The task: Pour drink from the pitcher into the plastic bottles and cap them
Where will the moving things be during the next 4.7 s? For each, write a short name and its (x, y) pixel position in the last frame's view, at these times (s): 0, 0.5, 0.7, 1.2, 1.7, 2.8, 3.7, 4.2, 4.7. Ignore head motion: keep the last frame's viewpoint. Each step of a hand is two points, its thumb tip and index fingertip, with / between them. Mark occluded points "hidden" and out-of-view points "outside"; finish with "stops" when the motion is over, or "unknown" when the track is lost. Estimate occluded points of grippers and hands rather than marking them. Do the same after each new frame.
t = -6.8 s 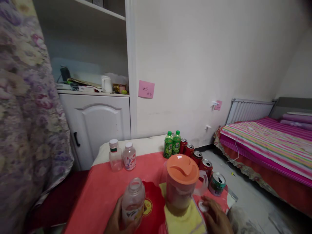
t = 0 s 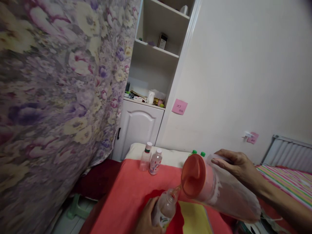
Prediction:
clear pitcher with orange lid: (219, 189) (218, 188) (218, 189) (215, 190) (206, 194) (206, 197) (209, 204) stops
plastic bottle with yellow and white label: (165, 210) (165, 210) (165, 210) (165, 210) (164, 210) (160, 203) (160, 203) (160, 203) (161, 206)
left hand: (159, 233)/(163, 200) (161, 233)/(163, 199) (160, 232)/(164, 199) (160, 231)/(164, 201) (161, 231)/(163, 199) (162, 217)/(160, 196) unknown
right hand: (213, 160)/(212, 164) (212, 160)/(211, 164) (211, 160)/(210, 164) (209, 161)/(208, 166) (205, 166)/(206, 172) (229, 189)/(228, 199) outside/(228, 229) unknown

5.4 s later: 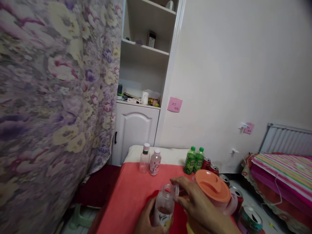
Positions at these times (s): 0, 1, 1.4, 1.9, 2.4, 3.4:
right hand: (178, 198)/(171, 181) (175, 193)/(165, 196) (174, 198)/(170, 194) (175, 201)/(166, 183) (175, 200)/(167, 186) (171, 201)/(167, 184)

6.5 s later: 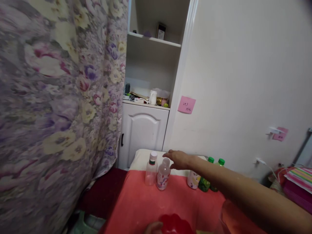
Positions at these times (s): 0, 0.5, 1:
plastic bottle with pink patterned label: (163, 175) (166, 177) (168, 232)
white bottle cap: (166, 161) (169, 164) (180, 211)
right hand: (169, 168)/(164, 158) (168, 171)/(167, 164) (183, 219)/(173, 206)

